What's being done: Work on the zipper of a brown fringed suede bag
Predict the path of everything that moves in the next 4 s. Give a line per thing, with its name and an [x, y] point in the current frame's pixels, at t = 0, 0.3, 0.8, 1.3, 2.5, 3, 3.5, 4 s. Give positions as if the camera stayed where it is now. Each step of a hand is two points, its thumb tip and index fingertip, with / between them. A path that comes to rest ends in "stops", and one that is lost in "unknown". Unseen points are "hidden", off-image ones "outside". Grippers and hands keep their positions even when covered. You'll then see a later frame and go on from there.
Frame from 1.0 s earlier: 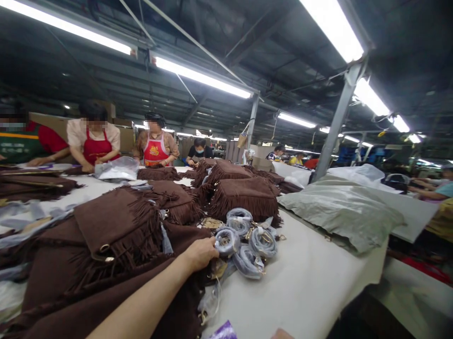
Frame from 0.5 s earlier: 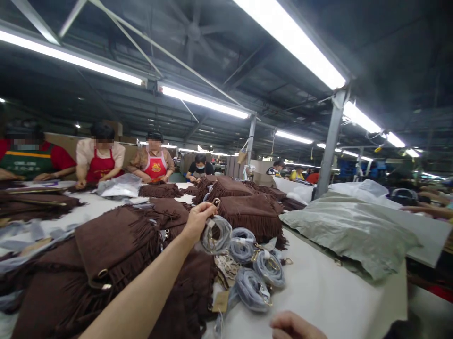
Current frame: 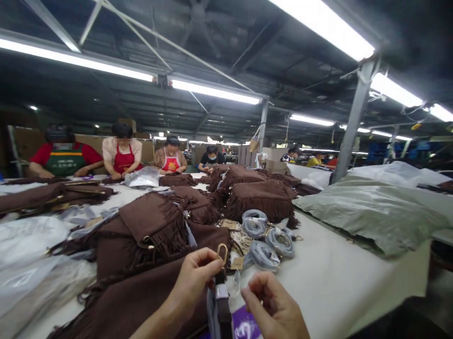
coiled strap in plastic wrap with gold clasp: [219, 309] [238, 327] [235, 338] outside outside outside outside outside
brown fringed suede bag with gold zipper: [138, 306] [138, 306] [138, 306] [138, 306] [144, 317] [135, 315] [141, 315] [146, 309]
left hand: [227, 260]/[221, 270] [229, 274]/[224, 287] [242, 295]/[241, 302] [238, 294]/[256, 302] [177, 279]/[172, 295] outside [187, 312]/[199, 299] [186, 308]/[206, 288]

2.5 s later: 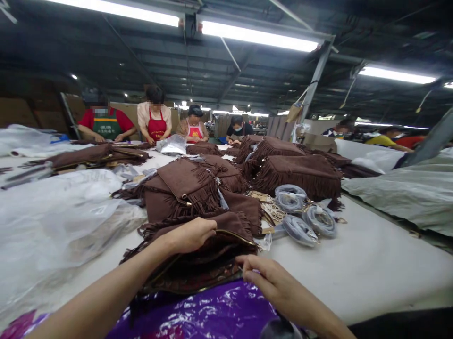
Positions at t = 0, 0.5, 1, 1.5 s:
coiled strap in plastic wrap with gold clasp: [280, 331] [266, 324] [272, 338] [272, 328]
left hand: [216, 232]/[212, 242] [203, 275]/[214, 281] [224, 257]/[233, 250] [222, 254]/[239, 243]
right hand: [244, 270]/[251, 284] [230, 258]/[235, 269] [244, 253]/[250, 264] [247, 250]/[250, 260]

